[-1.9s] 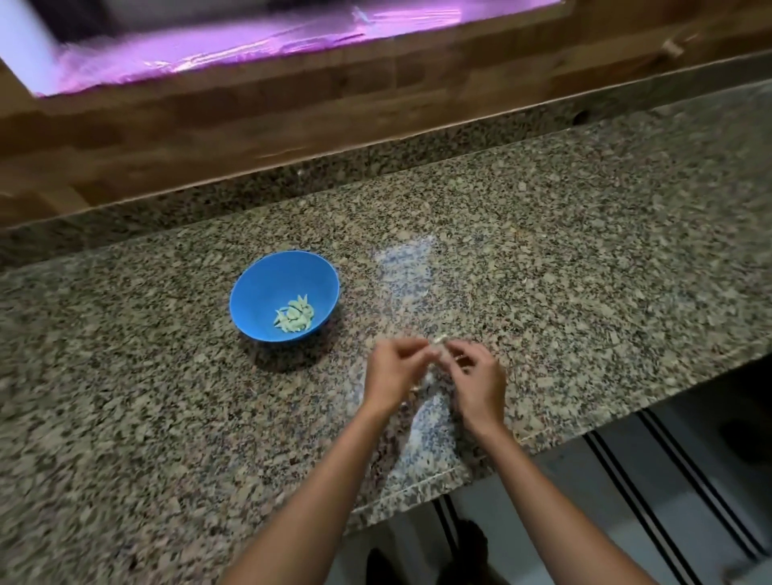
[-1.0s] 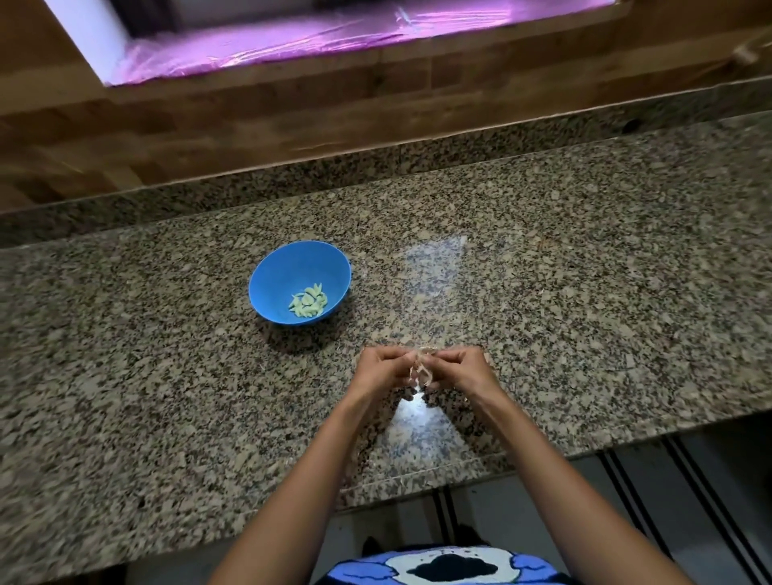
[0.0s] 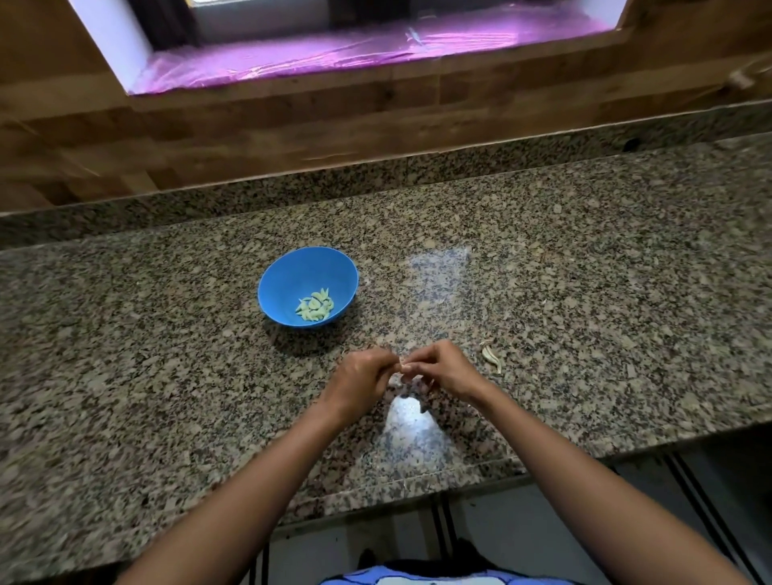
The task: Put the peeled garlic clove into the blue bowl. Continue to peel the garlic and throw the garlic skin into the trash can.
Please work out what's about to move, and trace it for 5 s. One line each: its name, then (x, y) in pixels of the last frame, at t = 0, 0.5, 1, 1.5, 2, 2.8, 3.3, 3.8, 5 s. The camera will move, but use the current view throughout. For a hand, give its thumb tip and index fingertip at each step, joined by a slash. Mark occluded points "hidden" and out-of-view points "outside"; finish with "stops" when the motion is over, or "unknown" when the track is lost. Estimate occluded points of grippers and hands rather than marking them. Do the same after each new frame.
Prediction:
small garlic clove: (402, 365) (392, 365) (392, 388) (400, 385) (384, 389) (407, 379) (408, 378) (411, 387) (371, 364)
left hand: (392, 363)/(398, 365) (389, 364)/(395, 377) (390, 381)/(391, 377) (394, 386)/(396, 398) (381, 381)/(383, 374) (407, 377)/(409, 372) (387, 382)/(402, 372) (409, 394)/(408, 382) (382, 372)/(382, 355)
right hand: (400, 366)/(396, 369) (394, 358)/(393, 359) (416, 385)/(419, 383) (405, 375)/(402, 385) (404, 380)/(407, 391) (410, 377)/(406, 392) (413, 380)/(410, 387) (417, 389)/(408, 391) (413, 387)/(409, 385)

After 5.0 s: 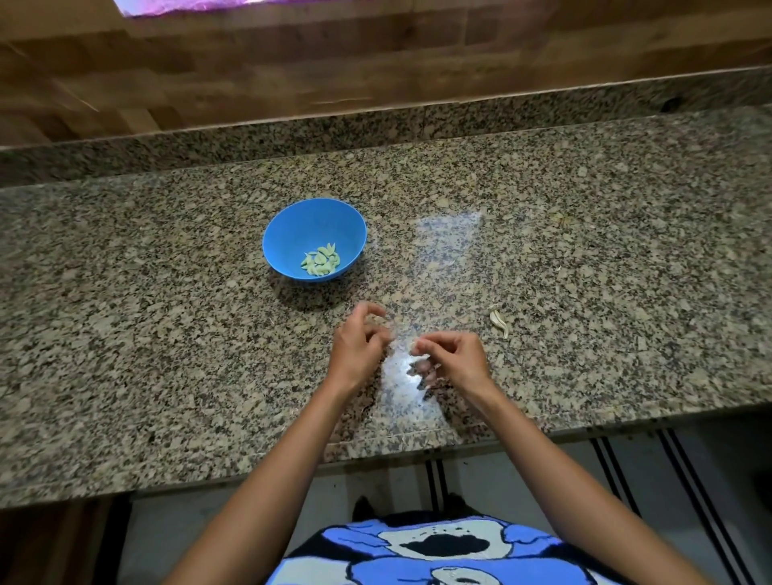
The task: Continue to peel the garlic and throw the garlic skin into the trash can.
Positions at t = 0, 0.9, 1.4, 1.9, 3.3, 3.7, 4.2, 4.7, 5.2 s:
small garlic clove: (375, 321) (357, 328) (348, 332) hidden hidden hidden hidden hidden hidden
bits of garlic skin: (414, 351) (449, 344) (457, 357) (329, 384) hidden hidden hidden hidden hidden
left hand: (386, 329)/(387, 313) (357, 345)/(363, 327) (429, 376)/(442, 351) (318, 396)/(323, 386) outside outside outside outside (347, 343)/(355, 331)
right hand: (417, 346)/(412, 343) (463, 347)/(453, 337) (468, 359)/(459, 354) (334, 382)/(328, 379) outside outside outside outside (485, 327)/(481, 306)

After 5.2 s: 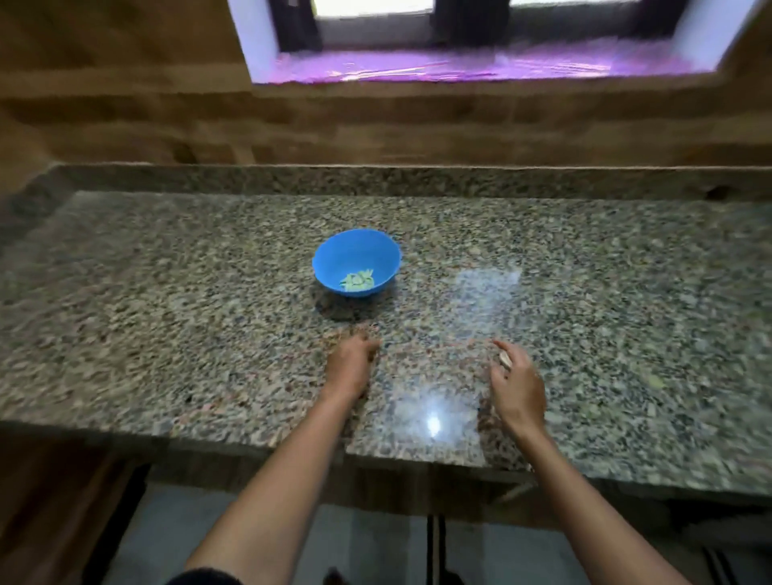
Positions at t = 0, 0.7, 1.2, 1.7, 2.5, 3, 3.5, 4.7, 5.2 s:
garlic cluster with thin stalk: (505, 359) (476, 341) (436, 338) (443, 337) (468, 353) (473, 357) stops
left hand: (367, 353)/(377, 346) (424, 313)/(426, 302) (429, 342)/(432, 336) (438, 340)/(443, 328) (418, 337)/(421, 339) (411, 341)/(412, 342) (406, 345)/(408, 347) (411, 328)/(405, 345) (405, 328)/(400, 345)
right hand: (493, 360)/(493, 340) (457, 339)/(468, 334) (432, 343)/(441, 334) (441, 339)/(447, 330) (467, 347)/(465, 357) (490, 363)/(482, 329) (404, 368)/(428, 334) (417, 337)/(414, 352) (411, 336)/(408, 347)

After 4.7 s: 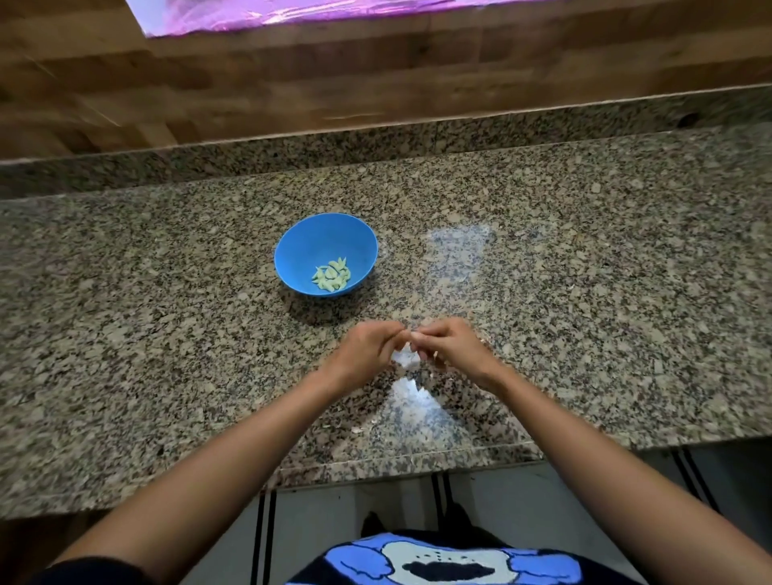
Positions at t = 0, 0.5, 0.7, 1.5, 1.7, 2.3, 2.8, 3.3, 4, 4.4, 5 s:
long curved garlic clove: (409, 334) (407, 338) (410, 338) (412, 356) (414, 355) (404, 349) (333, 343) (331, 349) stops
white garlic skin scraps: hidden hidden hidden hidden hidden hidden (448, 349) (488, 359) (526, 395) (460, 396) (310, 452)
left hand: (404, 329)/(399, 349) (395, 329)/(394, 350) (399, 327)/(399, 351) (402, 353)/(405, 336) (411, 357)/(412, 350) (398, 354)/(398, 342) (328, 343)/(324, 335) (428, 379)/(405, 329) (491, 426)/(508, 400) (354, 443)/(378, 427) (221, 489)/(220, 480)
right hand: (412, 338)/(411, 355) (404, 337)/(403, 351) (410, 336)/(407, 347) (419, 359)/(415, 368) (414, 357)/(408, 370) (412, 350)/(403, 352) (452, 345)/(443, 350) (494, 362)/(485, 362) (530, 396)/(522, 394) (464, 397)/(457, 397) (315, 451)/(311, 466)

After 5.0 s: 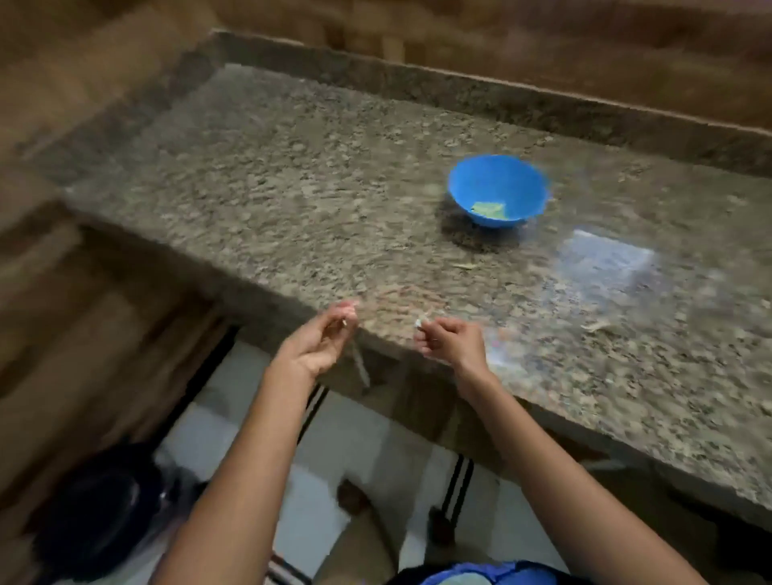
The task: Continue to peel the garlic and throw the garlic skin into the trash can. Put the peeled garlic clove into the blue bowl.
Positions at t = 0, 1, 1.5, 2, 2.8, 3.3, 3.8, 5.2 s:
garlic cluster with thin stalk: (600, 326) (600, 326) (600, 326) (600, 326) (600, 326) (600, 326) (585, 320) (680, 321)
white garlic skin scraps: (420, 322) outside (45, 530) hidden hidden hidden hidden hidden
left hand: (348, 314)/(353, 305) outside (11, 580)/(13, 576) (77, 538)/(76, 536) (83, 394)/(92, 382) (462, 280)/(476, 260) (505, 187)/(512, 179) (561, 298)/(565, 295)
right hand: (423, 325)/(417, 331) outside (45, 534)/(48, 532) (99, 519)/(104, 512) (99, 371)/(103, 367) (576, 339)/(586, 314) (591, 322)/(594, 311) (615, 302)/(620, 285)

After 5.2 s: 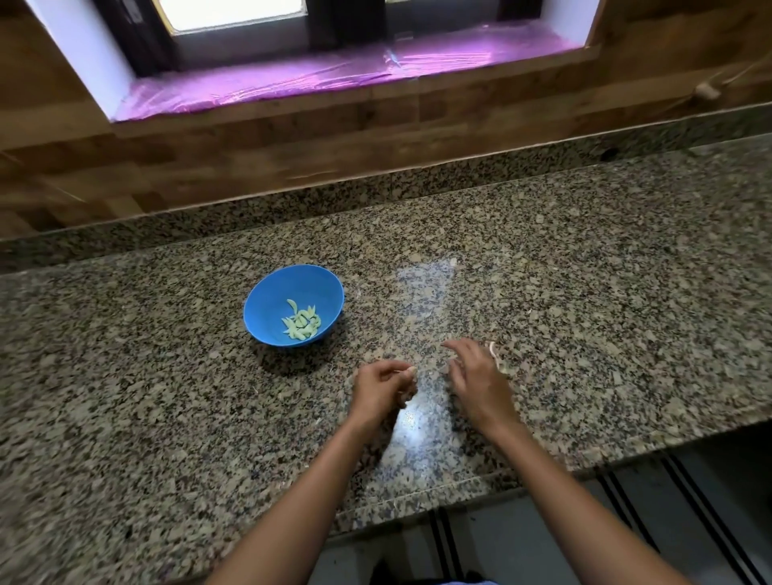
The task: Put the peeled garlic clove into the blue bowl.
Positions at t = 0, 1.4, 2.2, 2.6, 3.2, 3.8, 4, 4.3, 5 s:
pale garlic clove: (409, 370) (395, 375) (391, 379) (394, 377) (399, 375) (396, 375) (392, 377) (395, 386) (392, 388)
left hand: (410, 375)/(412, 369) (391, 373)/(396, 366) (386, 379)/(386, 379) (387, 375)/(383, 380) (390, 371)/(392, 377) (382, 370)/(386, 377) (376, 369)/(381, 379) (366, 368)/(373, 376) (387, 389)/(381, 377)
right hand: (450, 356)/(446, 336) (394, 378)/(386, 384) (392, 383)/(391, 397) (396, 379)/(393, 392) (398, 373)/(402, 388) (394, 372)/(392, 381) (392, 376)/(392, 387) (394, 387)/(392, 394) (400, 391)/(391, 400)

